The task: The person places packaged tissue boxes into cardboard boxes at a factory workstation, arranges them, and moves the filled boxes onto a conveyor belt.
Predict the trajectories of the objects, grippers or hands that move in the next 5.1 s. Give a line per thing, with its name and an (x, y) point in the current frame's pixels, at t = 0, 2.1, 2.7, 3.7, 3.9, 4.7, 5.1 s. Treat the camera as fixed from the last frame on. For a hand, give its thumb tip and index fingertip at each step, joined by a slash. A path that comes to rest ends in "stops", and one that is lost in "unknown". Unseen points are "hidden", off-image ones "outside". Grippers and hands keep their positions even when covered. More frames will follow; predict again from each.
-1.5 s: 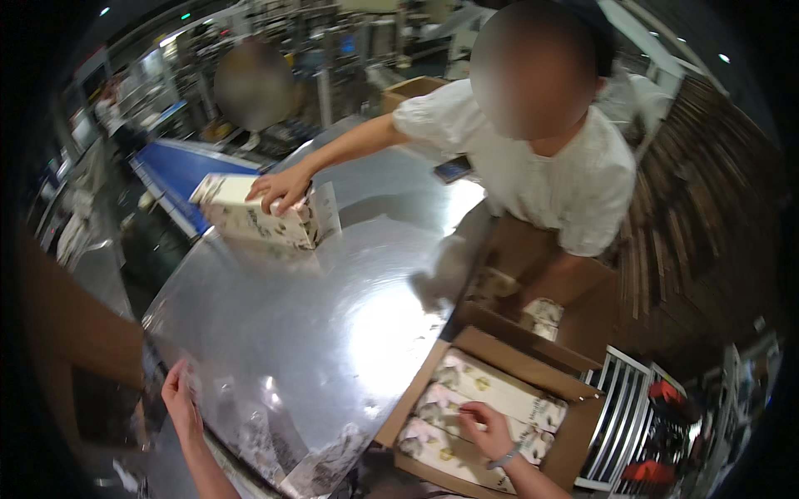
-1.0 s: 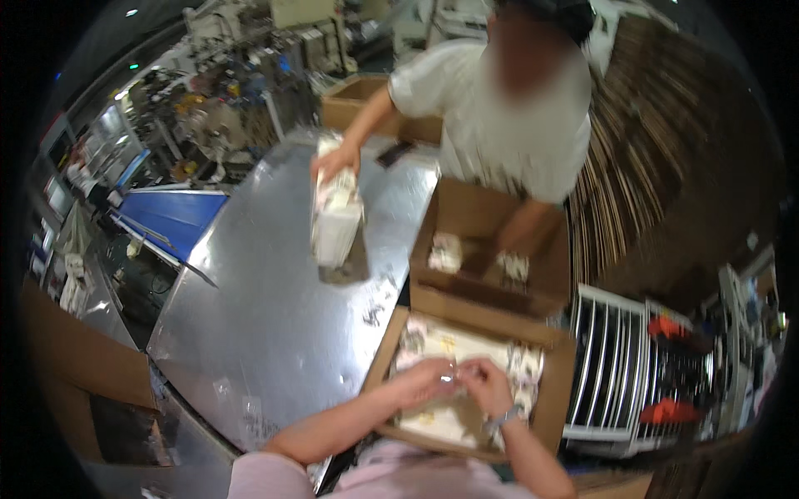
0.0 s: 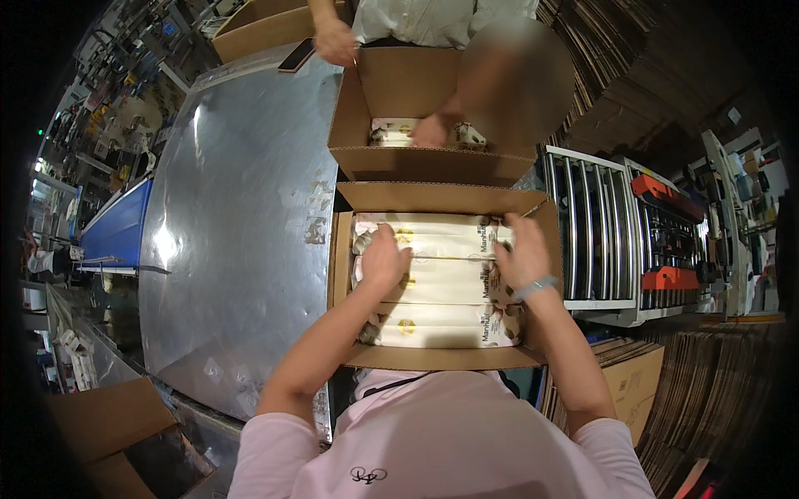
brown cardboard box: (439, 277) (507, 261) (495, 281) (664, 213) (680, 227) (695, 240) (695, 240)
brown cardboard box: (627, 393) (627, 393) (627, 393) (627, 393) (627, 393) (609, 390) (667, 366)
left hand: (406, 248)/(389, 236) (467, 284)/(464, 262) (431, 286)/(409, 273) (641, 192)/(629, 168) (645, 198)/(627, 189) (487, 287)/(474, 281) (472, 307)/(467, 296)
right hand: (509, 247)/(524, 218) (577, 267)/(579, 277) (575, 267)/(572, 271) (674, 202)/(680, 193) (687, 231)/(693, 225) (559, 396)/(574, 394) (654, 408)/(661, 401)

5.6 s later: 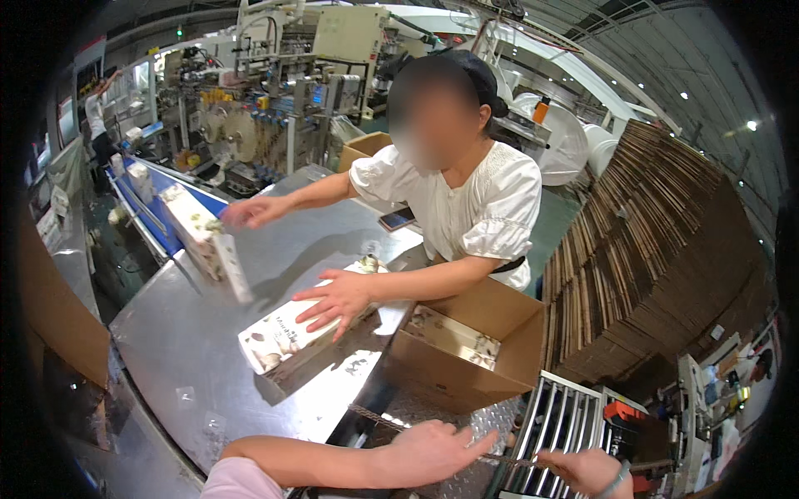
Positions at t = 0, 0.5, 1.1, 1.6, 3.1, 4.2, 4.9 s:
brown cardboard box: (487, 457) (560, 446) (460, 408) (450, 419) (439, 424) (434, 420) (489, 438)
floral tissue pack: hidden hidden hidden hidden (174, 221) (258, 315) (377, 334)
left hand: (462, 458)/(491, 431) (450, 383)/(444, 356) (407, 435)/(426, 408) (490, 443)/(497, 410) (523, 488)/(531, 453) (224, 345)/(227, 298) (329, 394)/(343, 332)
right hand: (554, 481)/(547, 458) (577, 444)/(573, 454) (449, 483)/(454, 475) outside/(570, 465) (533, 423)/(525, 419) (502, 441)/(508, 431) (489, 435)/(497, 418)

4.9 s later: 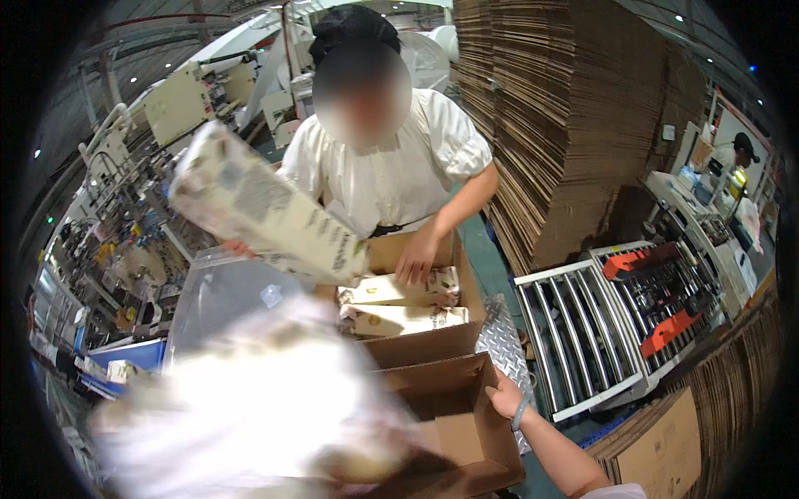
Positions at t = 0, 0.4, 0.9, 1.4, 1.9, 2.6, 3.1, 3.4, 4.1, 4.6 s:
brown cardboard box: (449, 424) (406, 428) (412, 430) (430, 428) (417, 419) (404, 435) (445, 428) (452, 412) (453, 428) (412, 432)
floral tissue pack: (250, 412) (422, 464) stops
floral tissue pack: (125, 372) (125, 372) (125, 372) (170, 382) (203, 417) (415, 429) (439, 439) stops
floral tissue pack: hidden hidden (106, 378) (106, 378) (106, 378) (106, 378) (106, 378) (167, 389) (346, 402) (424, 399)
left hand: (260, 476)/(215, 433) (429, 478)/(457, 456) (412, 415)/(419, 394) (183, 359)/(180, 363) (233, 406)/(208, 370) (421, 442)/(447, 415) (404, 368)/(410, 347) (203, 378)/(196, 375) (301, 450)/(291, 430) (406, 420)/(418, 404)
right hand: (483, 389)/(481, 367) (475, 386)/(485, 358) (480, 391)/(487, 362) (494, 393)/(491, 361) (488, 391)/(482, 357) (486, 383)/(494, 352) (510, 379)/(512, 350) (521, 371)/(517, 342) (481, 383)/(484, 350) (487, 386)/(488, 350)

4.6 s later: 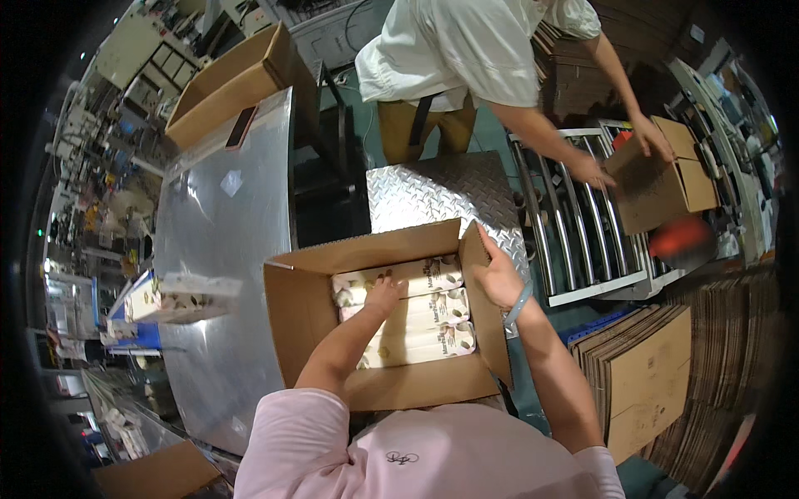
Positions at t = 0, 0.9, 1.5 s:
brown cardboard box: (390, 318) (349, 325) (349, 325)
floral tissue pack: (402, 278) (153, 337) (153, 337)
floral tissue pack: (181, 299) (174, 302) (225, 313)
floral tissue pack: (121, 328) (121, 328) (174, 305)
left hand: (392, 299)/(405, 280) (215, 298)/(209, 291) (161, 289)/(159, 290)
right hand: (473, 268)/(476, 223) (275, 290)/(266, 251) (251, 323)/(268, 278)

